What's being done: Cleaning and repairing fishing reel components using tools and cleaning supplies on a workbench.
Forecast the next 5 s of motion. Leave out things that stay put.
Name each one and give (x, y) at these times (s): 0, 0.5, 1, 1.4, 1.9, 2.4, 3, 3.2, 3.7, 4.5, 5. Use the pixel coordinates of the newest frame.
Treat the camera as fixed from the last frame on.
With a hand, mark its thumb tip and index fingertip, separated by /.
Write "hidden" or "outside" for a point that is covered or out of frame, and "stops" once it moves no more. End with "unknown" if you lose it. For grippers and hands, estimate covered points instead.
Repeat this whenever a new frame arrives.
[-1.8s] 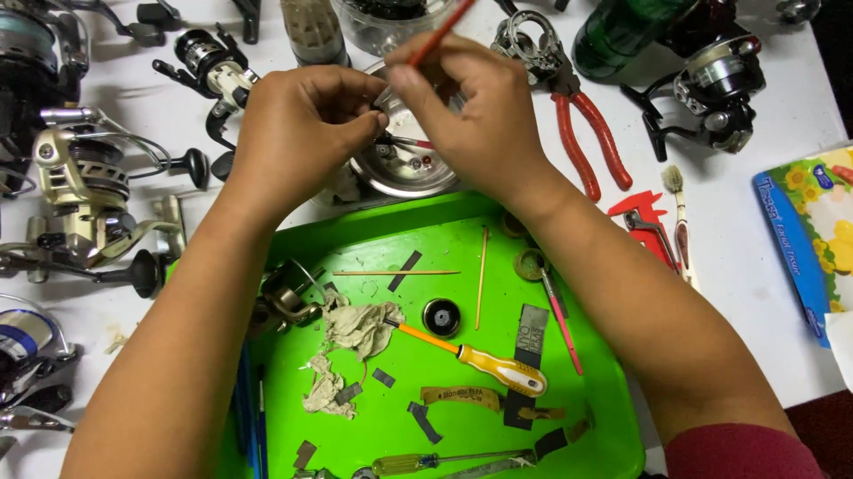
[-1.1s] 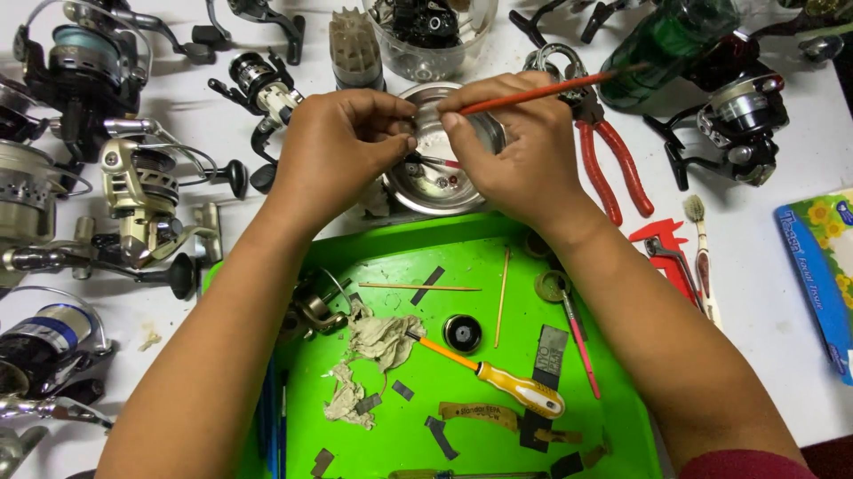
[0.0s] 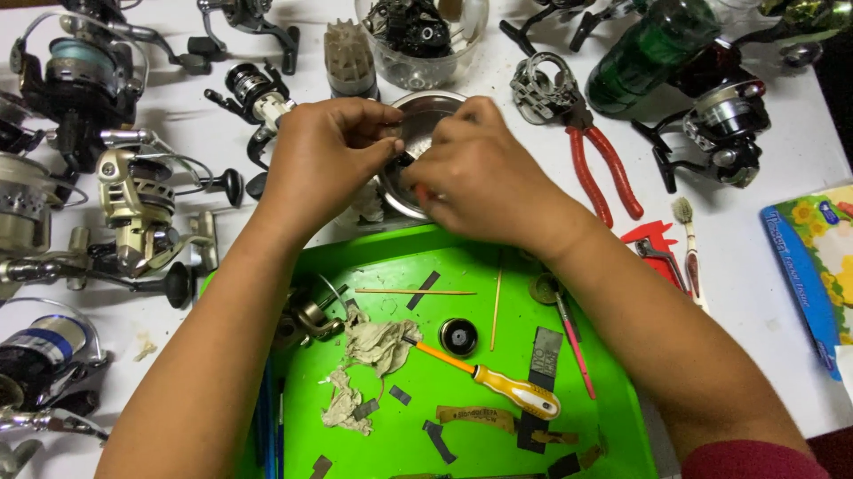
red-handled paintbrush: (422, 194) (402, 241) (518, 77) (518, 98) (519, 109) (518, 114) (516, 115) (516, 118) (520, 114) (515, 125) (516, 120)
right hand: (418, 189)/(416, 187) (413, 198)/(417, 180) (437, 119)/(426, 112) (440, 119)/(436, 114) (440, 123)/(440, 124) (442, 126)/(440, 124) stops

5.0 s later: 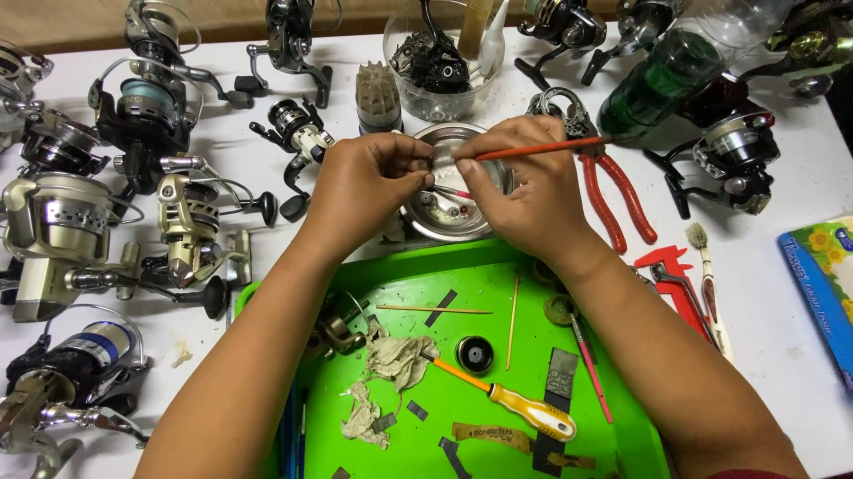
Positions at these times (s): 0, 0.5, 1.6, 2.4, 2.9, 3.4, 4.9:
red-handled paintbrush: (530, 150) (530, 152) (466, 183) (542, 154) (536, 168) (526, 171) (532, 190)
left hand: (427, 180)/(432, 153) (427, 180)/(429, 152) (418, 156)/(425, 143) (430, 178)/(435, 148) stops
right hand: (460, 160)/(458, 157) (460, 161)/(456, 155) (453, 204)/(454, 201) (465, 159)/(465, 151) (460, 166)/(458, 157) (451, 176)/(447, 169) (463, 173)/(450, 170)

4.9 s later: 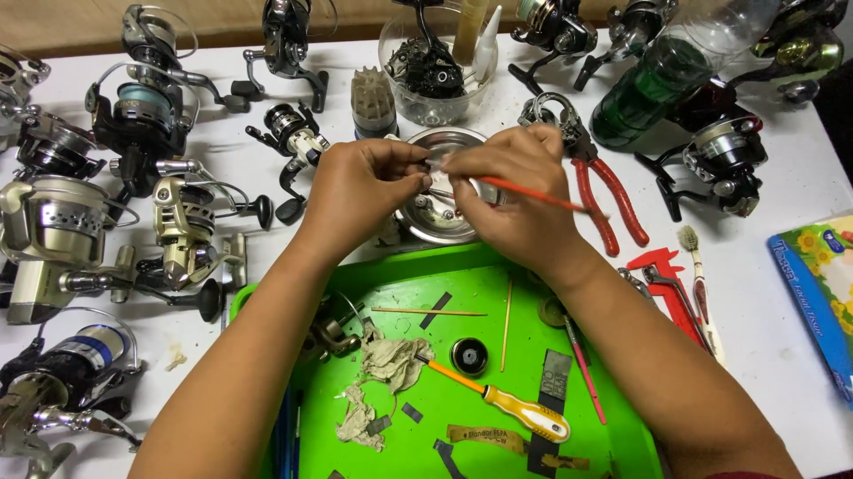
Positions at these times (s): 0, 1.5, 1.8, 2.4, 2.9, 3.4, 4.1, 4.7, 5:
red-handled paintbrush: (522, 192) (532, 176) (538, 165) (528, 170) (532, 156) (534, 153) (537, 153) (455, 192) (513, 165)
left hand: (421, 183)/(426, 156) (422, 176)/(424, 153) (424, 177)/(425, 153) (418, 177)/(423, 153) (421, 179)/(426, 155) (426, 181)/(429, 154) (422, 176)/(424, 148) (412, 170)/(416, 148) (410, 167)/(418, 146)
right hand: (455, 175)/(443, 172) (462, 168)/(454, 162) (466, 161)/(458, 151) (456, 170)/(449, 164) (455, 161)/(451, 155) (460, 155)/(456, 153) (467, 149)/(465, 148) (445, 208)/(442, 203) (455, 170)/(452, 164)

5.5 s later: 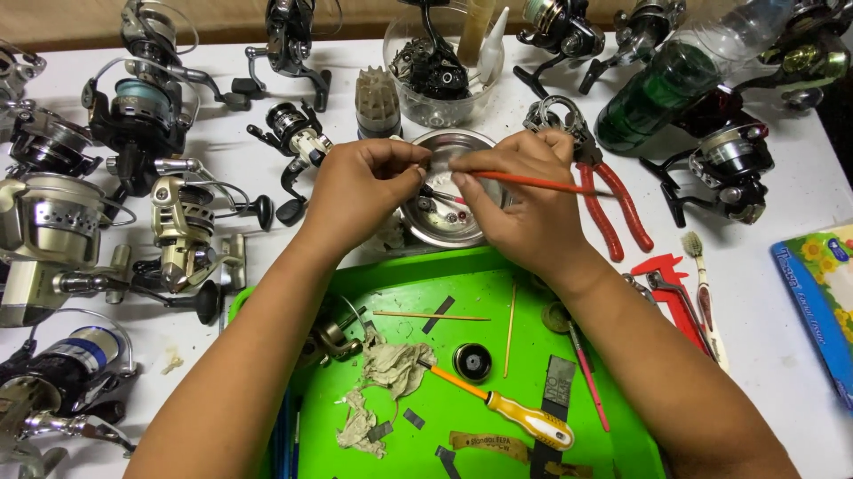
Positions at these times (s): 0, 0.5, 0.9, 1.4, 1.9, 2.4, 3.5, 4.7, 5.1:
red-handled paintbrush: (526, 181) (536, 176) (534, 176) (539, 173) (539, 170) (541, 170) (540, 168) (538, 164) (539, 174)
left hand: (418, 175)/(425, 156) (419, 176)/(428, 154) (422, 180)/(430, 156) (425, 184)/(432, 156) (429, 183)/(432, 155) stops

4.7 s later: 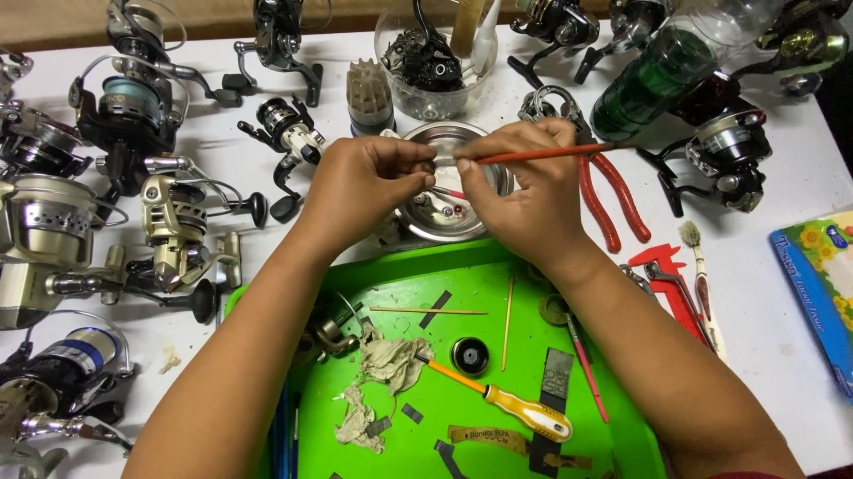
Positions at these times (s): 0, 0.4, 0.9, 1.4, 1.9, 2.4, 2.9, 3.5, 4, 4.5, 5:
red-handled paintbrush: (533, 154) (534, 165) (532, 171) (528, 172) (528, 169) (527, 170) (466, 184) (515, 155) (522, 187) (531, 170) (527, 171)
small round metal bearing: (431, 166) (430, 165) (427, 164) (427, 165) (426, 162) (422, 161) (414, 153) (418, 157) (423, 163) stops
left hand: (427, 184)/(432, 154) (425, 182)/(434, 153) (425, 180)/(429, 153) (422, 179)/(428, 153) (422, 175)/(430, 149) (418, 176)/(424, 148) (409, 168)/(417, 137) (411, 171)/(420, 142) (416, 176)/(425, 148) stops
right hand: (461, 161)/(457, 157) (455, 163)/(451, 159) (452, 167)/(450, 162) (450, 169)/(448, 164) (451, 169)/(450, 162) (446, 167)/(444, 164) (443, 206)/(442, 204) (461, 165)/(463, 160) (448, 171)/(442, 165) stops

